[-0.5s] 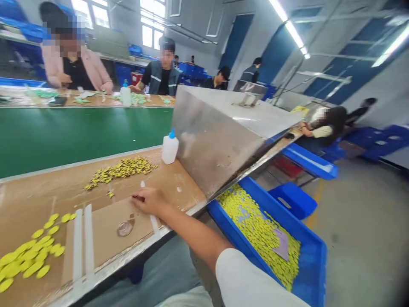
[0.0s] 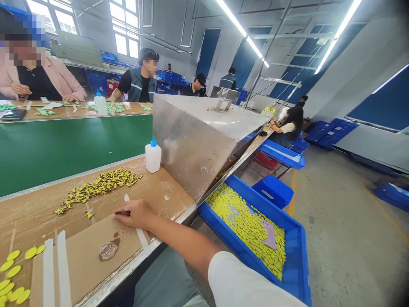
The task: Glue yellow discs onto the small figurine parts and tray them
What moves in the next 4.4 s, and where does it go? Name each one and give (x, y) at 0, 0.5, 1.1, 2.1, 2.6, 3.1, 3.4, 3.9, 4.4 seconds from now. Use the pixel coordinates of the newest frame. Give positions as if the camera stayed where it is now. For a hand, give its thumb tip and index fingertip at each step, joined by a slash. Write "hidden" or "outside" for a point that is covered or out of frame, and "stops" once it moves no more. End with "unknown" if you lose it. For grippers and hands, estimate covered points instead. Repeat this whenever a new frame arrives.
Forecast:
yellow disc: hidden hidden (44, 293) (42, 298) (42, 297) (40, 300) (52, 303) (57, 303) (60, 303)
small yellow and black figurine part: hidden hidden (104, 243) (102, 244) (100, 245) (106, 242) (107, 245) (103, 250) (99, 254)
right hand: (113, 212)/(117, 209) (115, 216)/(116, 214) (104, 243)/(104, 240) (106, 241)/(102, 239) (104, 244)/(98, 245) (108, 237)/(109, 233) (108, 242)/(112, 234) (104, 246)/(109, 237) (102, 251)/(106, 241)

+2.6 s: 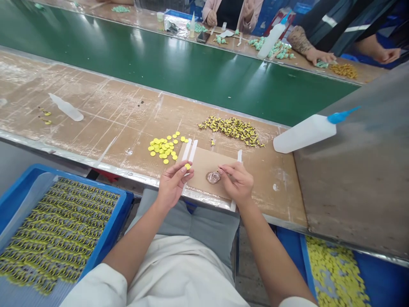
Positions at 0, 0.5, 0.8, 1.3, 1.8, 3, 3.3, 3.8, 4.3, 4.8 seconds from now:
yellow disc: (188, 166) (187, 167) (192, 175) (195, 178) (198, 181) (202, 193) (202, 192) (201, 192) (201, 191) (198, 194)
small yellow and black figurine part: (219, 169) (222, 170) (228, 175) (228, 176) (227, 177) (208, 193) (207, 192) (206, 192) (204, 192) (201, 194)
left hand: (187, 169)/(186, 162) (186, 170)/(185, 163) (191, 179)/(190, 170) (195, 182)/(194, 173) (198, 185)/(196, 175) (202, 198)/(201, 185) (202, 198)/(200, 185) (201, 197)/(200, 186) (203, 199)/(200, 187) (200, 199)/(197, 188)
right hand: (221, 171)/(218, 167) (227, 169)/(226, 166) (233, 174)/(234, 170) (233, 176)/(235, 171) (231, 177)/(234, 173) (214, 194)/(216, 191) (214, 194)/(215, 191) (211, 194)/(213, 192) (210, 194)/(212, 192) (206, 193)/(206, 191)

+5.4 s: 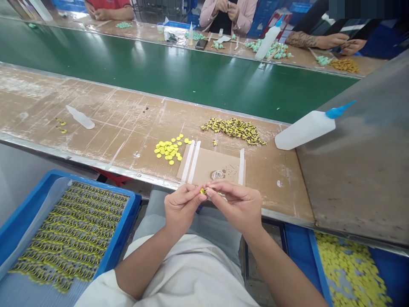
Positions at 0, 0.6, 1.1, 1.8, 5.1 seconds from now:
right hand: (210, 192)/(211, 191) (213, 192)/(215, 188) (213, 193)/(215, 191) (211, 192)/(213, 190) (266, 157)/(263, 155)

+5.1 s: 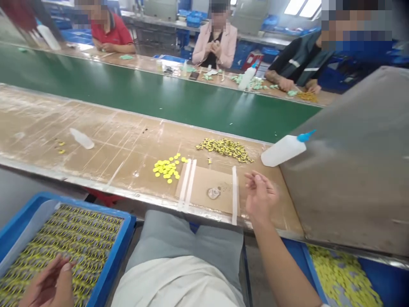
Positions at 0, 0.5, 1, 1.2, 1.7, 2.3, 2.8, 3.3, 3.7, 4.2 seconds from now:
right hand: (256, 176)/(253, 173) (265, 182)/(257, 175) (236, 182)/(231, 176) (232, 185)/(224, 178) (232, 183)/(226, 177) (225, 167)/(230, 159) (238, 183)/(221, 178) (229, 193)/(223, 186) (222, 173)/(225, 165) (220, 167)/(219, 160)

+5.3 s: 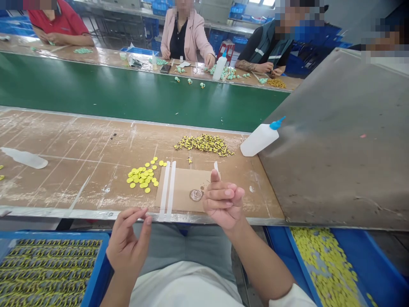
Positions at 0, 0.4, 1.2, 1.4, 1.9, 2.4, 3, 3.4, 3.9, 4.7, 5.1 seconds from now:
small yellow and black figurine part: (190, 159) (190, 159) (190, 159) (188, 160) (190, 158) (190, 159) (195, 162) hidden hidden (207, 184) (199, 188)
yellow disc: hidden hidden hidden hidden hidden hidden outside hidden hidden (178, 234) (167, 207)
left hand: (149, 218)/(145, 210) (149, 217)/(146, 209) (147, 192)/(134, 178) (146, 188)/(134, 176) (143, 184)/(131, 176) (148, 186)/(137, 174) outside/(206, 284) unknown
right hand: (238, 195)/(214, 174) (248, 204)/(223, 178) (192, 163)/(196, 161) (188, 162)/(191, 161) (187, 161)/(189, 157) (191, 162)/(192, 161) (192, 164)/(194, 160) (195, 165)/(194, 163) (202, 165)/(200, 165) (208, 185)/(209, 180) (203, 188)/(201, 185)

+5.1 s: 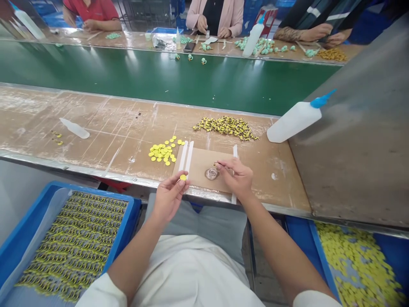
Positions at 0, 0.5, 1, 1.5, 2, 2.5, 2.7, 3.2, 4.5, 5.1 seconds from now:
small yellow and black figurine part: (215, 165) (214, 166) (212, 166) (214, 165) (214, 166) (222, 171) (213, 181) (202, 186) stops
yellow disc: (183, 177) (186, 167) (185, 165) (184, 165) (184, 164) (191, 177) (198, 184) (197, 188) stops
left hand: (185, 181)/(182, 172) (187, 169)/(185, 162) (185, 168)/(184, 161) (184, 168)/(183, 161) (184, 168)/(182, 161) (190, 179)/(189, 171) (198, 187)/(197, 178) (199, 192)/(194, 180) stops
right hand: (219, 166)/(217, 163) (217, 166)/(215, 165) (215, 168)/(214, 167) (218, 167)/(216, 164) (217, 168)/(215, 166) (226, 171)/(230, 167) (219, 181)/(221, 175) (209, 187)/(211, 183) (207, 189)/(210, 184) (206, 190)/(208, 184)

